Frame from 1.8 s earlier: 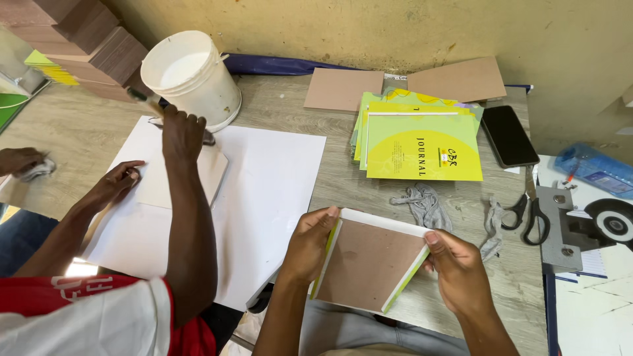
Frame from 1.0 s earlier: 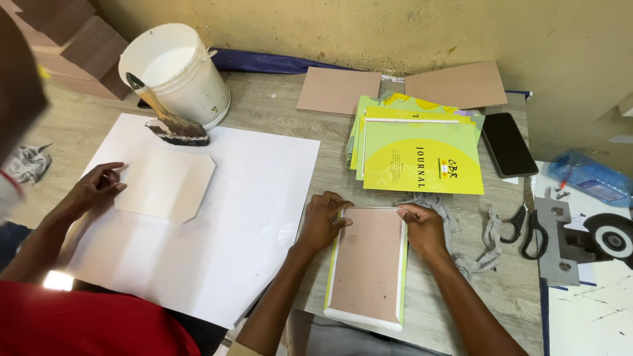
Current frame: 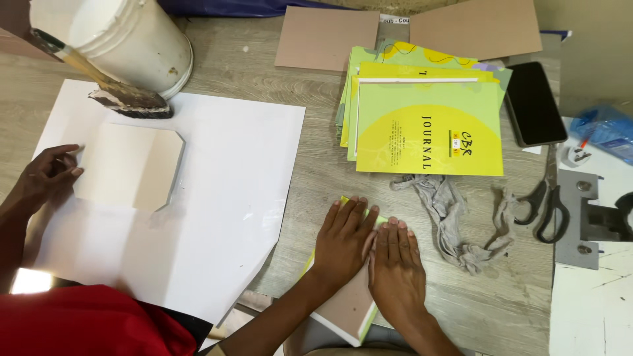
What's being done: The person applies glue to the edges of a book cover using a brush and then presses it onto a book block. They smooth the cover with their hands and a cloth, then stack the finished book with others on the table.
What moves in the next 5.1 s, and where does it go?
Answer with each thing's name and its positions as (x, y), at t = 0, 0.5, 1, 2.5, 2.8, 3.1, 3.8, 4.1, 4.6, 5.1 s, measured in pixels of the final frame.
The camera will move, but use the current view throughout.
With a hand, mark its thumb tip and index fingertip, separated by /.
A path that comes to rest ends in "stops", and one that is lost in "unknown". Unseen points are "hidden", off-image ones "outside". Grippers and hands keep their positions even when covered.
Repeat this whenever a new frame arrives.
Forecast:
green-edged cardboard book cover: (352, 295) (351, 284) (351, 287) (353, 284) (345, 287) (346, 266) outside outside outside outside
grey cloth rag: (451, 222) (426, 201) (406, 194) (468, 230) stops
left hand: (376, 229)/(376, 209) (359, 243)/(367, 230) (350, 244)/(357, 239) (331, 245)/(329, 220) (329, 226)/(332, 222) (298, 217)/(312, 209) (400, 343)/(395, 338) (396, 339)/(387, 334) (402, 322)/(397, 320) (385, 312)/(375, 330)
right hand: (373, 250)/(383, 225) (403, 230)/(396, 217) (383, 230)/(381, 229) (474, 285)/(496, 261) (405, 287)/(408, 265) (396, 292)/(403, 311) (412, 337)/(421, 348) (411, 334)/(404, 329) (415, 316)/(411, 324) (393, 313)/(392, 312)

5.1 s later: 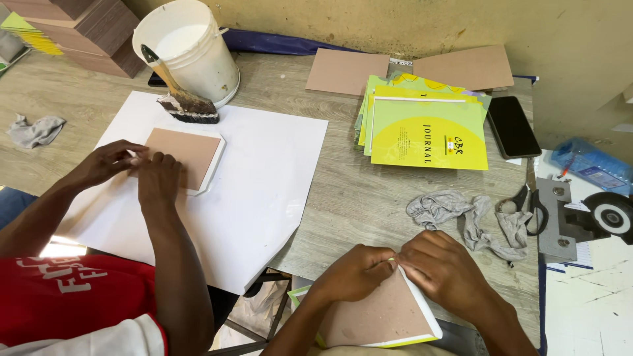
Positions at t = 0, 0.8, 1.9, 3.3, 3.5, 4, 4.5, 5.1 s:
green-edged cardboard book cover: (374, 312) (376, 276) (415, 319) (409, 278) (394, 285) (370, 284) (382, 268) (378, 281)
left hand: (394, 263)/(385, 277) (343, 218)/(327, 243) (416, 266)/(416, 271) (338, 227)/(358, 271) (359, 236)/(365, 254) (342, 233)/(356, 233) (372, 222)/(368, 194) (377, 235)/(395, 223)
right hand: (400, 264)/(399, 263) (424, 264)/(407, 256) (413, 275)/(427, 292) (462, 232)/(450, 226) (447, 238)/(435, 239) (411, 245)/(402, 242) (395, 238)/(413, 215) (412, 261)/(410, 239)

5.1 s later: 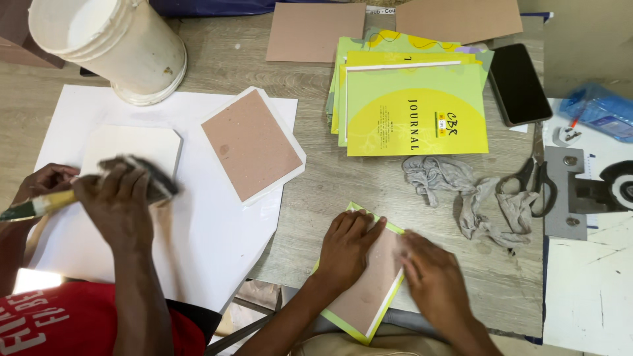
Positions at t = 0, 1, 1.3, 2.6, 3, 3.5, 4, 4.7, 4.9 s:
green-edged cardboard book cover: (370, 277) (369, 272) (365, 272) (368, 285) (416, 139) (421, 118) stops
cardboard book cover with white flaps: (251, 144) (251, 144) (251, 144) (251, 144) (251, 144) (251, 144) (254, 138) (333, 219) (352, 241)
grey cloth rag: (467, 193) (394, 182) (400, 186) (471, 213) stops
left hand: (363, 235)/(383, 220) (350, 234)/(370, 229) (351, 234)/(369, 231) (348, 227)/(337, 207) (266, 233)/(261, 216) (201, 214)/(206, 204) (201, 187)/(215, 187) (310, 273)/(309, 250) (286, 262)/(297, 260)
right hand: (404, 260)/(401, 236) (371, 213)/(371, 220) (393, 228)/(393, 237) (417, 262)/(420, 276) (504, 158)/(499, 170) (467, 216)/(457, 215) (440, 233)/(429, 230) (379, 250)/(369, 220) (397, 260)/(385, 244)

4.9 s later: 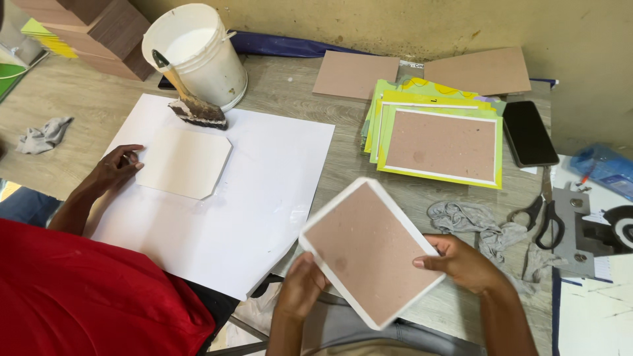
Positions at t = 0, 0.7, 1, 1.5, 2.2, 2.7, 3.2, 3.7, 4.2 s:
cardboard book cover with white flaps: (370, 252) (389, 255) (393, 245) (391, 261) stops
grey cloth rag: (485, 231) (485, 231) (485, 231) (485, 231) (425, 195) (444, 206) (384, 191) (432, 212) (458, 201)
left hand: (312, 255)/(321, 256) (360, 213)/(367, 204) (361, 210)/(370, 194) (399, 241)/(411, 216) (401, 245)/(399, 235) (398, 241)/(393, 212) (380, 229)/(374, 227) (374, 232)/(371, 224) (364, 233)/(361, 222)
right hand: (413, 264)/(402, 252) (429, 234)/(422, 223) (427, 227)/(428, 215) (474, 255)/(501, 241) (406, 221)/(399, 218) (449, 241)/(438, 242) (369, 207)/(369, 211) (472, 253)/(469, 252) (399, 217)/(398, 220)

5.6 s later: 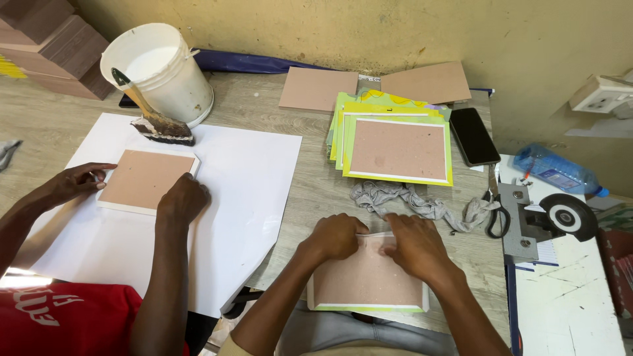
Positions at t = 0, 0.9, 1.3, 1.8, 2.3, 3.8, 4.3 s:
cardboard book cover with white flaps: (368, 274) (358, 263) (359, 261) (359, 261) (359, 260) (365, 273) (378, 297)
grey cloth rag: (415, 203) (415, 203) (363, 197) (359, 199) (347, 200) (453, 217) (453, 217)
left hand: (358, 242)/(370, 237) (368, 254)/(378, 225) (367, 250)/(373, 238) (366, 248)/(359, 218) (362, 240)/(346, 226) (329, 233)/(308, 214) (346, 233)/(364, 248)
right hand: (388, 251)/(385, 221) (391, 246)/(388, 239) (380, 233)/(375, 237) (395, 237)/(390, 242) (375, 232)/(368, 235) (334, 222)/(331, 224) (371, 249)/(372, 253)

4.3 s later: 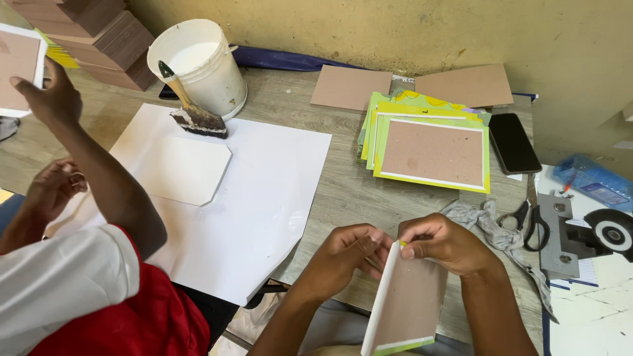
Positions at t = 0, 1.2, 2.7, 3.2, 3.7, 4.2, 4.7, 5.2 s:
cardboard book cover with white flaps: (407, 300) (429, 306) (354, 293) (361, 265) (376, 256) (376, 251) (381, 256) (359, 262)
grey cloth rag: (490, 225) (490, 225) (490, 225) (490, 225) (490, 225) (490, 225) (490, 225) (469, 218)
left hand: (379, 233)/(395, 250) (403, 260)/(398, 268) (384, 245)/(376, 263) (344, 204)/(329, 224) (345, 200)/(354, 206) (372, 212)/(364, 193) (378, 218)/(385, 195) (374, 233)/(390, 221)
right hand: (400, 251)/(400, 255) (407, 264)/(408, 281) (394, 264)/(386, 250) (443, 242)/(415, 245) (423, 217)/(415, 211) (399, 223)/(405, 208) (392, 217)/(399, 202) (432, 233)/(429, 224)

